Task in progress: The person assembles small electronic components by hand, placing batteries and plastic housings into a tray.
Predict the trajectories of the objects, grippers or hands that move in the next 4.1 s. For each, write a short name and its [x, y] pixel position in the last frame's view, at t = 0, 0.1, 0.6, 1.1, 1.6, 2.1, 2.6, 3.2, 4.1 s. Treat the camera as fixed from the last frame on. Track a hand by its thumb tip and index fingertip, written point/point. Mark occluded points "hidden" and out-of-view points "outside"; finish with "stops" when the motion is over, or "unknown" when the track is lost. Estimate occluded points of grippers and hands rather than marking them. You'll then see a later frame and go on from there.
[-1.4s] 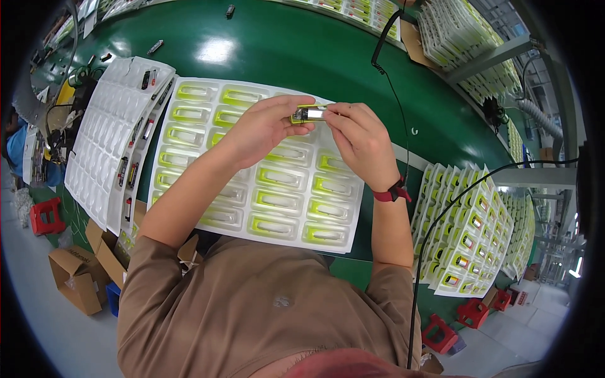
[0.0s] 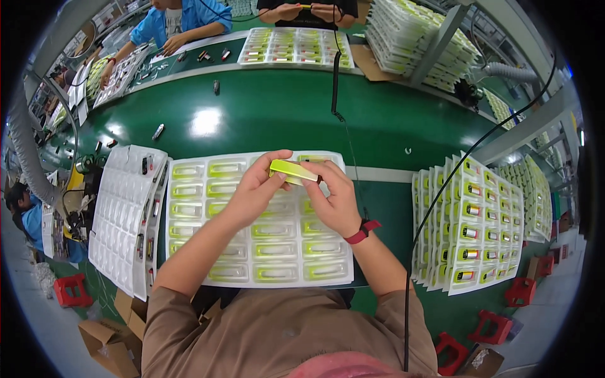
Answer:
yellow-green clear plastic housing: [294, 172] [299, 168] [363, 171] [314, 189] [311, 184] [311, 187] stops
small battery module with red end: hidden hidden [363, 171] [315, 188] [314, 184] [313, 187] stops
small battery module with red end: [216, 87] [216, 87] [216, 87] [216, 87] [216, 87] [254, 92] [310, 104] [329, 154] [285, 161]
yellow-green clear plastic housing: [310, 205] [310, 205] [310, 205] [310, 205] [310, 204] [311, 203] [311, 202] [279, 172] [281, 164]
left hand: [285, 177]/[293, 162] [289, 169]/[296, 158] [296, 213]/[301, 198] [311, 217]/[315, 212] [311, 202]/[314, 197] [318, 211]/[323, 205] [304, 201]/[307, 199] [270, 179]/[276, 162] [263, 157]/[282, 152]
right hand: [306, 184]/[301, 167] [310, 178]/[307, 162] [369, 181]/[368, 173] [335, 184]/[335, 179] [268, 106]/[263, 98] [247, 90]/[248, 86] [332, 115]/[325, 101] [334, 148]/[326, 130] [306, 161]/[307, 148]

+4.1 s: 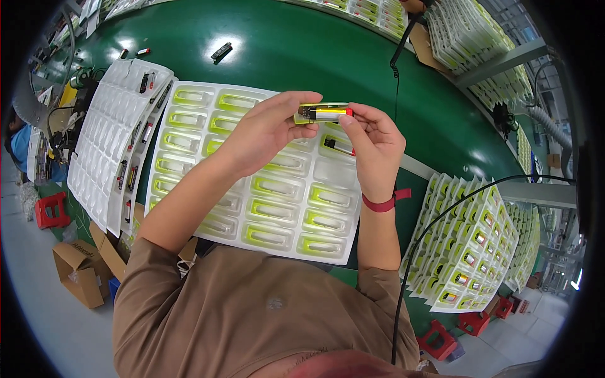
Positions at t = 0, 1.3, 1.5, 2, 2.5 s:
small battery module with red end: [327, 112] [353, 141] [357, 145] [336, 172] hidden
yellow-green clear plastic housing: [320, 113] [324, 112] [356, 146] [335, 172] hidden
yellow-green clear plastic housing: [331, 197] [331, 197] [331, 197] [331, 197] [235, 135]
small dark battery module: [221, 52] [221, 52] [221, 52] [221, 52] [267, 61]
left hand: [294, 97]/[317, 99] [309, 116]/[319, 104] [321, 147]/[331, 130] [314, 193]/[318, 187] [215, 130]/[236, 116]
right hand: [344, 119]/[348, 104] [333, 120]/[336, 108] [360, 144]/[363, 137] [344, 119]/[344, 107] [273, 60]/[262, 55]

